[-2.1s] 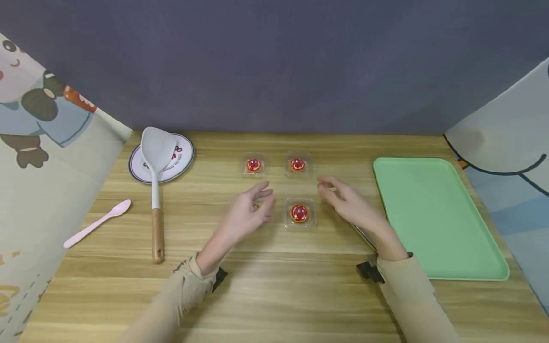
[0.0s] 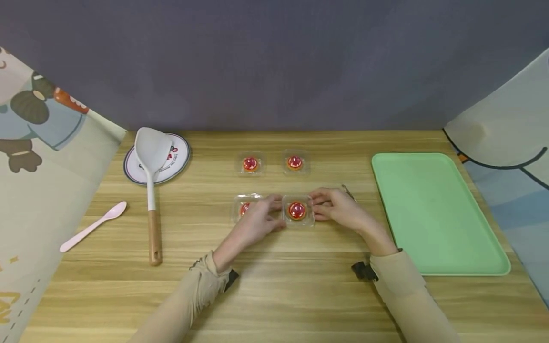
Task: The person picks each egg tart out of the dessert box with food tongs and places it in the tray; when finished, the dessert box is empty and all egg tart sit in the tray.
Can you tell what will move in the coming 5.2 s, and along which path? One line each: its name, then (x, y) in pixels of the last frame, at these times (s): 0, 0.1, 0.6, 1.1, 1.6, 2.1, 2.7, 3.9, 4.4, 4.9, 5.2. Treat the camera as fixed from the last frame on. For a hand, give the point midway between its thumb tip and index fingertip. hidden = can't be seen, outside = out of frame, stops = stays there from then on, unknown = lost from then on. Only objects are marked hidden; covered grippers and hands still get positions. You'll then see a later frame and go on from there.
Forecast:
clear plastic dome lid: (297, 210) (297, 210) (297, 209) (297, 209) (297, 209) (297, 208) (296, 208) (297, 208) (299, 195) (300, 193) (307, 197)
left hand: (287, 212) (287, 212) (287, 211) (287, 211) (287, 211) (286, 212) (286, 214) (285, 210) (285, 198) (287, 201) (297, 200)
right hand: (314, 203) (313, 203) (313, 203) (313, 204) (312, 204) (312, 204) (311, 205) (314, 202) (316, 191) (324, 178) (330, 186)

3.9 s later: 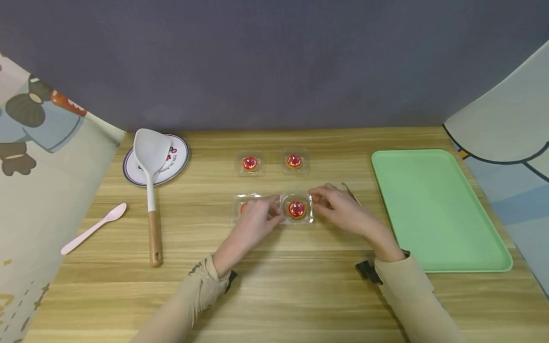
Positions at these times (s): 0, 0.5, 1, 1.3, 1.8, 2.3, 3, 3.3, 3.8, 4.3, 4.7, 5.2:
clear plastic dome lid: (297, 207) (298, 194) (300, 192) (307, 196) (334, 221) (336, 235) (334, 241) stops
left hand: (285, 209) (285, 197) (287, 200) (296, 199) (318, 217) (323, 234) (322, 238) (322, 238) (305, 230) (261, 213) (230, 197) (231, 204)
right hand: (314, 201) (315, 190) (323, 176) (330, 185) (345, 206) (345, 226) (342, 226) (343, 225) (342, 221) (318, 201) (284, 193) (266, 197)

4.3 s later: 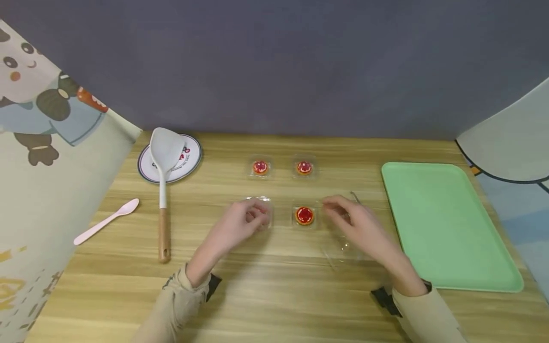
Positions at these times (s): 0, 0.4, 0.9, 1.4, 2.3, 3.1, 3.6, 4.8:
left hand: (270, 217) (240, 199) (240, 205) (245, 214) stops
right hand: (327, 208) (293, 198) (275, 201) (272, 218) (269, 211) stops

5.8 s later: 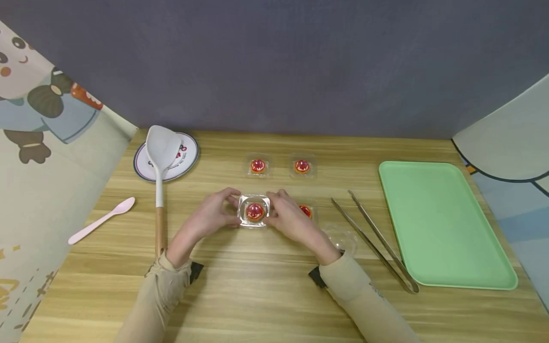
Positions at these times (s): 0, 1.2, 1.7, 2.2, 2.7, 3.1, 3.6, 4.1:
clear plastic dome lid: (254, 211) (251, 201) (243, 198) (233, 200) (216, 195) (205, 202) stops
left hand: (242, 210) (237, 205) (230, 199) (223, 191) (202, 190) (191, 197) (193, 202) (187, 191)
right hand: (266, 213) (261, 199) (262, 185) (253, 189) (232, 190) (219, 197) (214, 200) (217, 201)

